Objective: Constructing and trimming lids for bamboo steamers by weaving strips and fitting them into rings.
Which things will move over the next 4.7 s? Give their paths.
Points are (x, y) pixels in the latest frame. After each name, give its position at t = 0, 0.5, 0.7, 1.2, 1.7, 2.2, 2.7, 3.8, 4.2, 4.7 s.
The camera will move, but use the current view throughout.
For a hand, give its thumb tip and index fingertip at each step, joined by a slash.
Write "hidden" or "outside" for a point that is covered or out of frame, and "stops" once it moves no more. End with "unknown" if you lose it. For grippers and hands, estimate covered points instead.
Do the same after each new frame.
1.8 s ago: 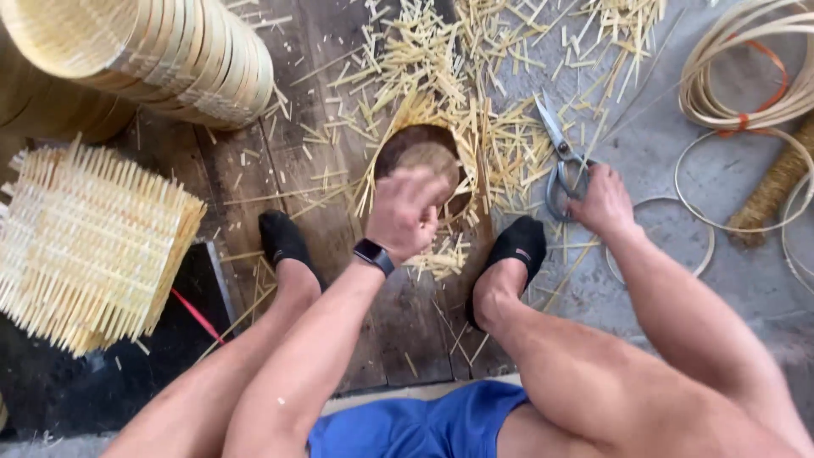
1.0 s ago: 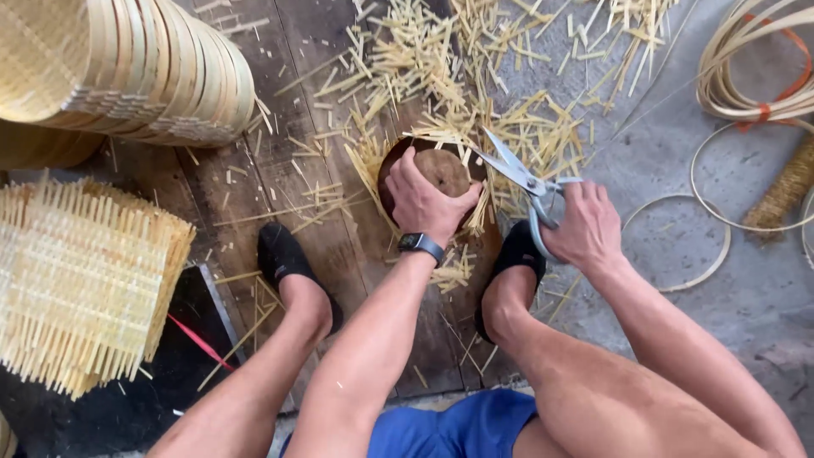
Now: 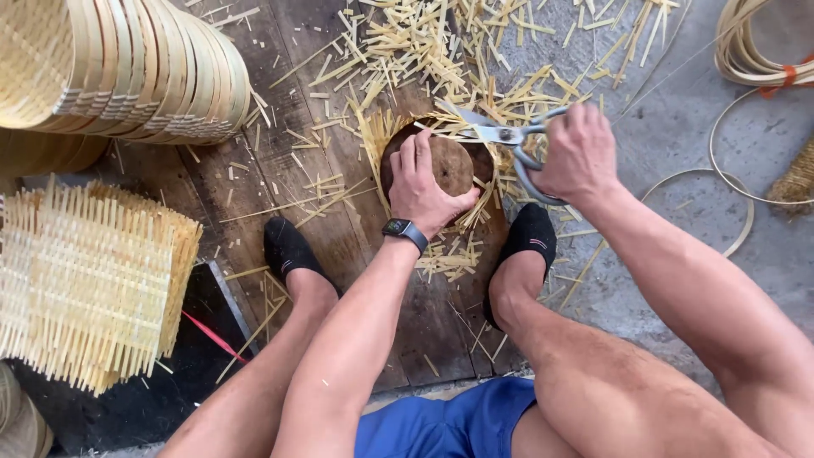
large metal scissors: (506, 135) (511, 127) (526, 129) (520, 128) (507, 123) (504, 125) (496, 129) (506, 132) (504, 132) (497, 129)
left hand: (474, 191)/(430, 128) (478, 174)/(416, 124) (477, 170)/(397, 126) (467, 192)/(430, 121) (453, 221)/(470, 142) (470, 202)/(447, 128) (450, 221)/(457, 144) (455, 194)/(424, 129) (457, 194)/(432, 131) (459, 201)/(438, 132)
right hand: (533, 156)/(571, 135) (528, 153)/(566, 123) (563, 146)/(581, 146) (540, 145)/(573, 135) (528, 150)/(561, 106) (538, 147)/(561, 109) (510, 153)/(549, 111) (540, 145)/(563, 131) (530, 157)/(568, 115) (518, 157)/(558, 120)

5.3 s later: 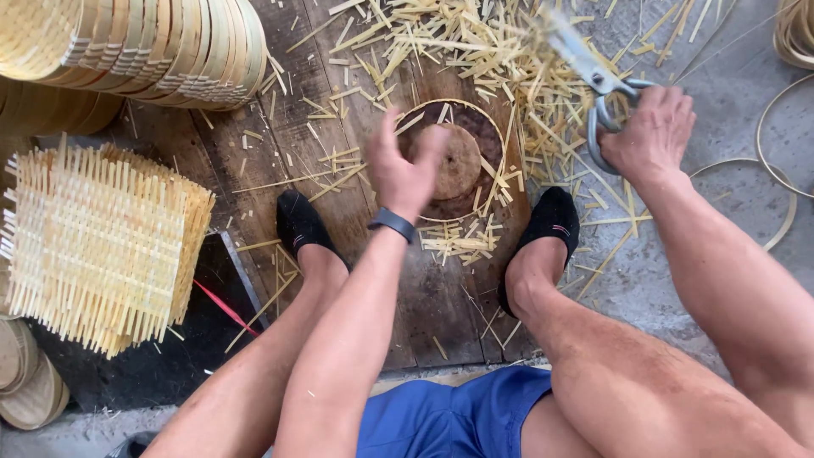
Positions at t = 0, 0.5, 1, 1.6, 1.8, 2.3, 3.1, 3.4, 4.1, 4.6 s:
round dark wooden mold: (450, 160) (470, 177) (479, 178) (475, 164) (472, 157) (488, 166) (601, 125) (606, 147) stops
round woven bamboo lid: (446, 160) (469, 173) (478, 176) (475, 167) (471, 159) (469, 146) (404, 154) (422, 152) outside outside
left hand: (439, 135)/(394, 106) (466, 114)/(459, 109) (421, 165)/(411, 160) (437, 199)/(443, 194) (449, 199)/(451, 196) (472, 194)/(450, 155) (339, 160)/(365, 153) (373, 200)/(356, 166) outside/(5, 20) (58, 64)/(46, 41)
right hand: (586, 129)/(627, 114) (511, 138)/(517, 128) (531, 174)/(529, 176) (517, 197)/(511, 201) (513, 188)/(506, 191) (466, 188)/(509, 146) (587, 136)/(647, 95) (592, 158)/(644, 113) stops

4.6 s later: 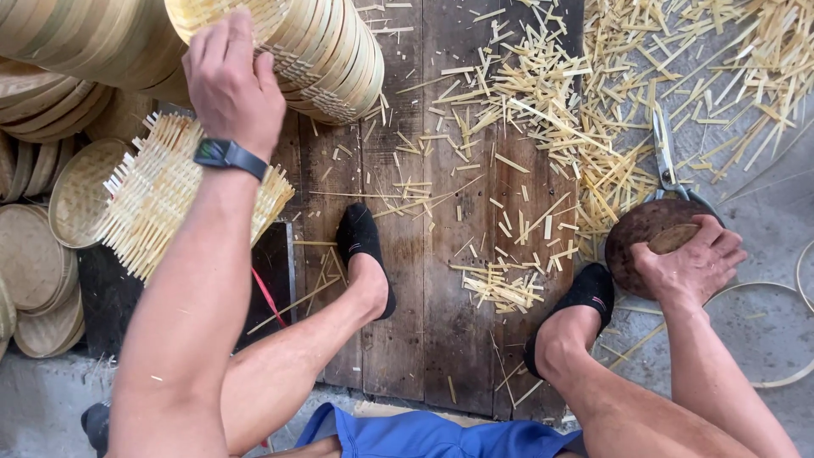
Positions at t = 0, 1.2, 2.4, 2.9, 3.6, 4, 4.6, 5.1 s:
round dark wooden mold: (661, 246) (676, 250) (494, 194) hidden hidden hidden hidden hidden
round woven bamboo lid: (226, 13) outside hidden hidden hidden hidden hidden hidden
stack of woven bamboo lids: (312, 57) (293, 5) (322, 58) stops
square woven bamboo mat: (163, 193) (163, 193) (185, 205) (441, 188) (501, 207) (501, 203) (497, 197) (502, 204)
thin bamboo ring: (755, 335) (755, 335) (755, 335) (755, 335) (755, 335) (755, 335) (755, 335) (798, 328)
left hand: (264, 57)/(266, 40) (373, 60)/(313, 64) (268, 235)/(202, 191) (458, 239)/(466, 230) (448, 215)/(441, 205) (493, 250)/(456, 255) (486, 254)/(485, 251) (514, 259)/(507, 260)
right hand: (642, 248)/(700, 224) (653, 262)/(711, 229) (570, 231)/(566, 228) (610, 205)/(559, 212) (553, 220)/(564, 204) (551, 217)/(564, 201) (615, 214)/(634, 209) (739, 367)/(744, 363)

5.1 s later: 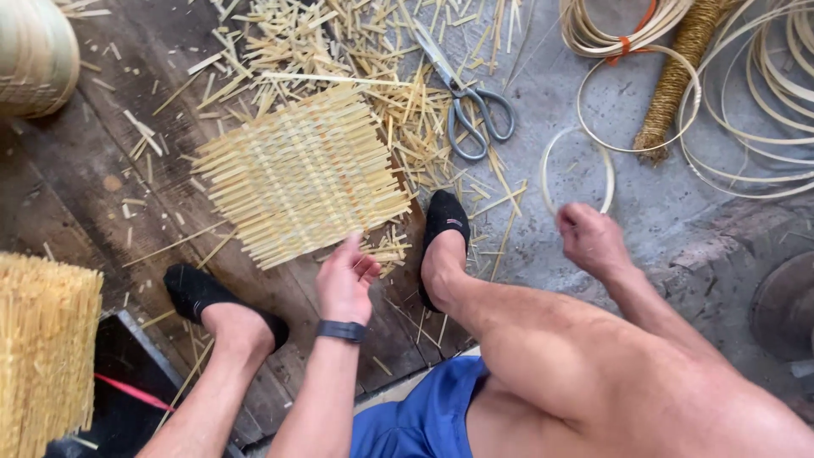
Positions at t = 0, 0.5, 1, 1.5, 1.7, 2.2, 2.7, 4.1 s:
thin bamboo ring: (576, 176) (449, 204) (432, 270) (296, 168) (276, 182) (323, 200) (313, 186) (335, 189)
left hand: (351, 237)/(350, 240) (321, 184)/(344, 177) (245, 182)/(303, 252) (169, 198)/(228, 214) (179, 208)/(211, 206) (215, 195)/(235, 219) (221, 199)/(233, 198) (285, 218)/(277, 216)
right hand: (560, 226)/(561, 221) (439, 137)/(439, 116) (333, 242)/(309, 247) (296, 252)/(295, 250) (304, 187)/(325, 177) (330, 118)/(349, 154) (350, 155)/(359, 146) (372, 165)/(377, 154)

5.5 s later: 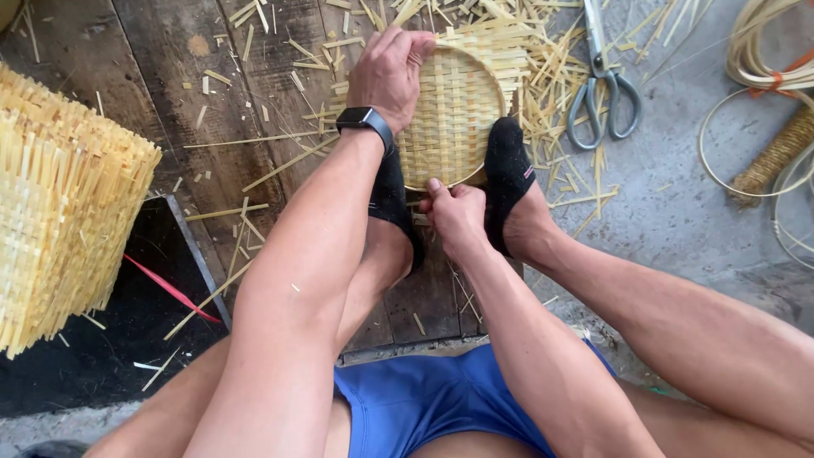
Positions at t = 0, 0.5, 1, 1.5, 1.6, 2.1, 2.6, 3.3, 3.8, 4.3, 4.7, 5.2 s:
large metal scissors: (598, 64) (598, 64) (598, 64) (598, 64) (598, 64) (576, 69) (586, 124) (537, 109) (545, 106) (540, 99) (562, 93) (539, 100)
round dark wooden mold: hidden hidden hidden hidden hidden (437, 113) (450, 124) (454, 126) (449, 118) (454, 121) (452, 121) (442, 118)
square woven bamboo mat: (439, 112) (449, 105) (447, 79) (430, 75) (447, 53) (479, 102) (488, 106) (487, 116) (479, 113) (477, 114) (474, 113) (461, 109)
thin bamboo ring: (440, 117) (436, 114) (434, 116) (413, 92) (412, 71) (441, 112) (454, 122) (457, 127) (451, 123) (457, 125) (456, 122) (447, 117)
left hand: (432, 41)/(428, 42) (424, 37)/(424, 44) (428, 24)/(423, 31) (408, 27)/(387, 43) (435, 26)/(416, 2) (454, 178)/(462, 146) (469, 167)/(499, 100) (482, 157)/(469, 74) (495, 142)/(456, 62) (505, 140)/(465, 68) (490, 153)/(485, 68) (493, 152)/(467, 65)
right hand: (431, 179)/(429, 197) (441, 179)/(445, 185) (443, 33)/(438, 33) outside outside (571, 129)/(603, 95) (557, 160)/(578, 142) (568, 132)/(583, 126) (573, 124)/(592, 116) (547, 125)/(583, 106) (576, 119)/(604, 108) (561, 121)/(584, 116)

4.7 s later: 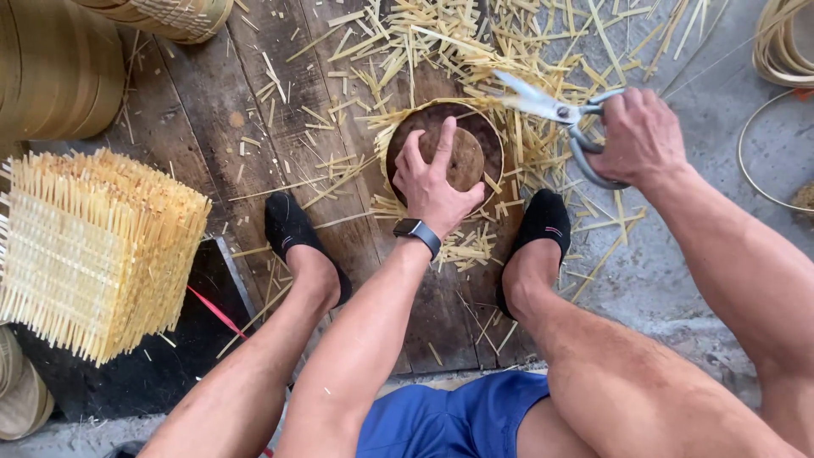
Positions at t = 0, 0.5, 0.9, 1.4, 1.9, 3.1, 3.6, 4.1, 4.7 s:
large metal scissors: (563, 112) (543, 120) (528, 119) (535, 121) (533, 123) (587, 94) stops
round dark wooden mold: (446, 156) (437, 155) (440, 154) (444, 156) (441, 151) (464, 169) (466, 168) (460, 175) (465, 150)
square woven bamboo mat: (444, 158) (435, 153) (438, 153) (443, 154) (441, 148) (464, 164) (467, 163) (458, 172) (465, 148)
thin bamboo ring: (445, 159) (437, 156) (440, 155) (444, 156) (441, 151) (464, 164) (467, 163) (458, 172) (465, 148)
left hand: (478, 186)/(451, 115) (482, 184)/(434, 114) (481, 189)/(451, 118) (472, 193)/(463, 119) (475, 185)/(440, 111) (449, 104)/(435, 89) (481, 105)/(466, 106) (411, 157)/(405, 150) (440, 189)/(445, 183)
right hand: (582, 137)/(616, 120) (569, 139)/(598, 129) (566, 139)/(586, 126) (572, 133)/(590, 124) (544, 153)/(582, 119) (532, 149)/(533, 138) (516, 142)/(522, 146) (514, 172)/(516, 174) (508, 181)/(501, 181)

